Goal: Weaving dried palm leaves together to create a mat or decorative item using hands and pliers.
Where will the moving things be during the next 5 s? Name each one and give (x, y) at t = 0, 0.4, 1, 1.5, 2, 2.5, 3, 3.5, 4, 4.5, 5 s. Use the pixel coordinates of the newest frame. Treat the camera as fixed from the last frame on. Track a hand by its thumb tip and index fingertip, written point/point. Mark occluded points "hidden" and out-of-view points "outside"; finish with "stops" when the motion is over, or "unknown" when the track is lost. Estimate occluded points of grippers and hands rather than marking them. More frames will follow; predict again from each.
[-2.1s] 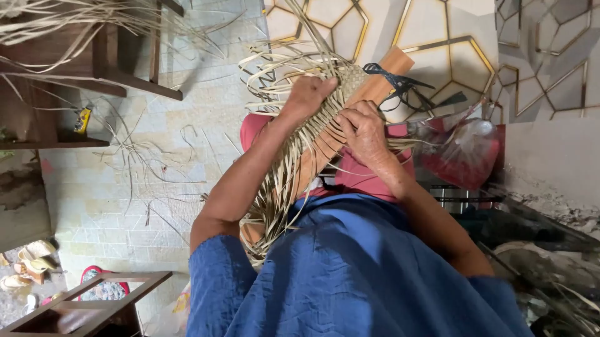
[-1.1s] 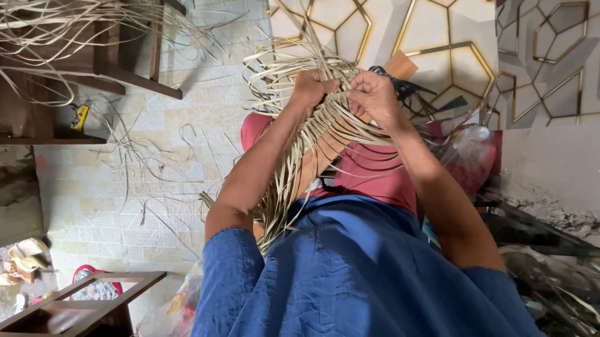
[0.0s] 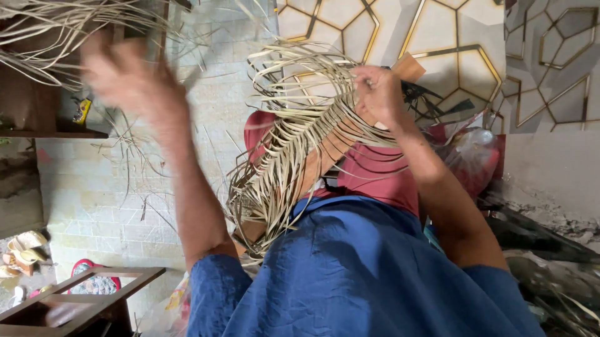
left hand: (150, 53)/(121, 36) (330, 83)/(326, 97) (328, 95)/(329, 100) (330, 90)/(331, 96) (334, 96)/(333, 97) (337, 92)/(335, 96) (338, 93)/(329, 96) (330, 90)/(323, 94) (336, 91)/(330, 96) (340, 87)/(329, 94) (342, 91)/(330, 94)
right hand: (354, 83)/(351, 71) (327, 68)/(331, 77) (360, 40)/(369, 23) (345, 70)/(348, 72) (332, 111)/(334, 108) (344, 99)/(344, 106) (355, 84)/(347, 78) (341, 75)/(338, 77) (337, 98)/(343, 98) (344, 99)/(348, 96) (356, 78)/(344, 78)

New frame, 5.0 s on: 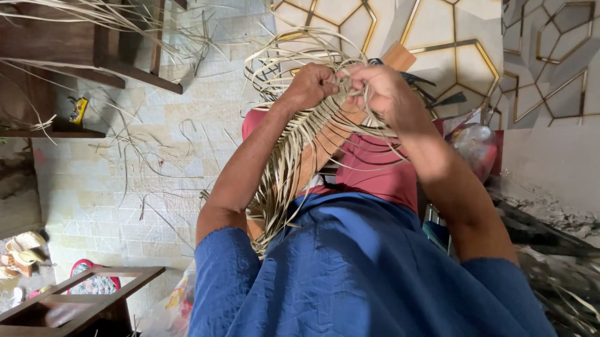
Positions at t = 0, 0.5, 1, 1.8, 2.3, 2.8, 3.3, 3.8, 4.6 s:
partly woven palm leaf mat: (301, 130) (301, 131) (301, 133) (303, 131) (303, 131) (306, 131) (312, 129) (310, 129) (315, 122)
left hand: (339, 89)/(327, 91) (332, 85)/(328, 94) (341, 86)/(331, 91) (341, 86)/(330, 90) (343, 86)/(335, 91) (348, 85)/(342, 90) (352, 88)/(343, 89) (350, 87)/(344, 89) outside/(316, 3)
right hand: (352, 75)/(341, 75) (343, 75)/(343, 73) (347, 78)/(357, 77) (356, 81)/(348, 83) (348, 71)/(351, 76) (348, 93)/(358, 88) (481, 73)/(526, 49) (451, 140)/(457, 140) (362, 140)/(369, 145)

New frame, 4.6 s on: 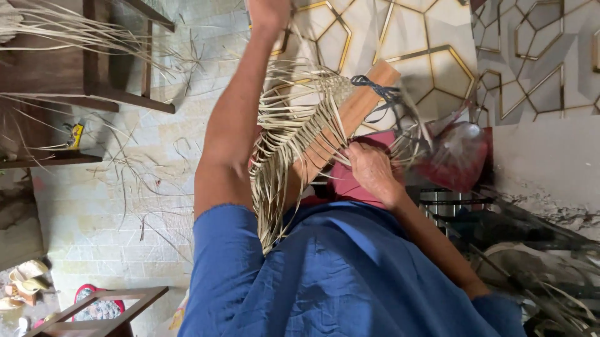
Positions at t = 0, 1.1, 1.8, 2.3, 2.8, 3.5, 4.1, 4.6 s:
partly woven palm leaf mat: (298, 138) (289, 149) (289, 148) (288, 149) (289, 149) (288, 143) (290, 145) (292, 147)
left hand: (293, 18)/(290, 24) (333, 102)/(325, 96) (332, 95)/(332, 99) (111, 62)/(115, 41) outside (313, 96)/(307, 99) (317, 102)/(318, 96) (318, 103)/(309, 97)
right hand: (345, 152)/(353, 156) (333, 100)/(328, 92) (340, 100)/(335, 93) (334, 96)/(331, 94) (335, 95)/(333, 98) (318, 73)/(316, 84) (309, 97)/(308, 99) (359, 15)/(355, 4)

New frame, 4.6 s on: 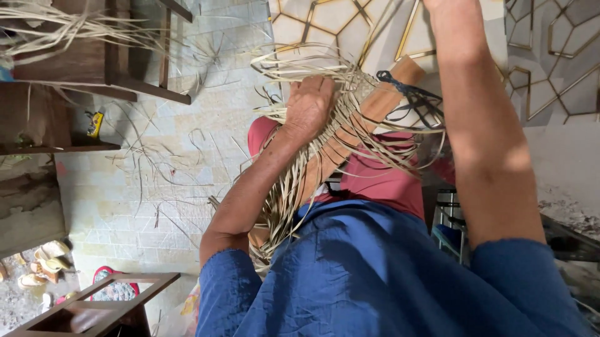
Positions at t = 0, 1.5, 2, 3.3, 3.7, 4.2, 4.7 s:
left hand: (337, 98)/(329, 92) (326, 97)/(335, 100) (335, 92)/(334, 96) (337, 92)/(332, 98) (339, 93)/(334, 97) (341, 97)/(332, 101) (342, 87)/(334, 97)
right hand: (387, 7)/outside (345, 109)/(348, 116) (344, 105)/(346, 109) (334, 88)/(346, 90) (346, 104)/(356, 110) (352, 65)/(344, 61) (346, 102)/(347, 100)

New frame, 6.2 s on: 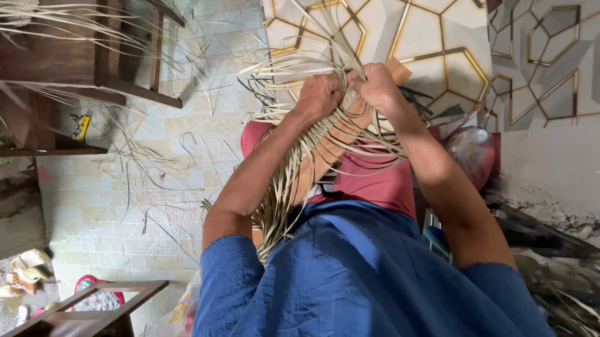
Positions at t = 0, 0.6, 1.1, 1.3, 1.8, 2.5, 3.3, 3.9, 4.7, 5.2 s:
left hand: (342, 94)/(339, 98) (349, 90)/(346, 92) (353, 87)/(337, 97) (353, 87)/(334, 94) (321, 7)/outside (355, 92)/(347, 87) (360, 84)/(356, 91) (231, 13)/outside (328, 99)/(329, 101) (333, 87)/(333, 93)
right hand: (350, 79)/(349, 79) (438, 76)/(438, 81) (369, 135)/(373, 116) (369, 142)/(373, 145) (366, 143)/(371, 149) (357, 91)/(345, 81) (355, 90)/(356, 85) (358, 84)/(353, 74) (369, 25)/(373, 25) (349, 60)/(347, 59)

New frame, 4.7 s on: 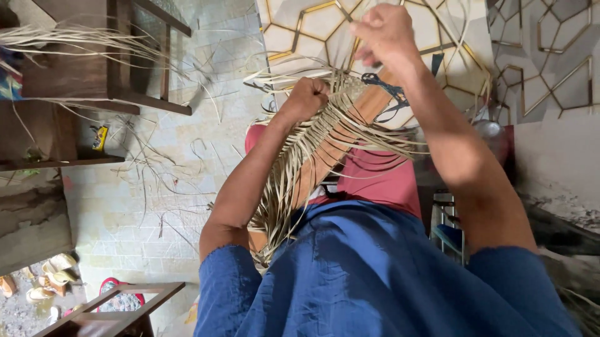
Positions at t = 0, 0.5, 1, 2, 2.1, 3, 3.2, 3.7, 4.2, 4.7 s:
left hand: (322, 102)/(322, 105) (325, 91)/(325, 97) (330, 95)/(330, 99) (323, 94)/(322, 101) (329, 90)/(325, 101) (336, 91)/(330, 96) (333, 94)/(326, 100) (337, 84)/(320, 95) (340, 94)/(332, 97) (339, 97)/(327, 96)
right hand: (355, 28)/(359, 28) (338, 64)/(336, 63) (337, 93)/(340, 94) (337, 79)/(337, 82) (340, 83)/(341, 85) (343, 93)/(341, 90) (344, 68)/(337, 67) (343, 100)/(348, 105) (343, 96)/(350, 97) (350, 69)/(346, 66)

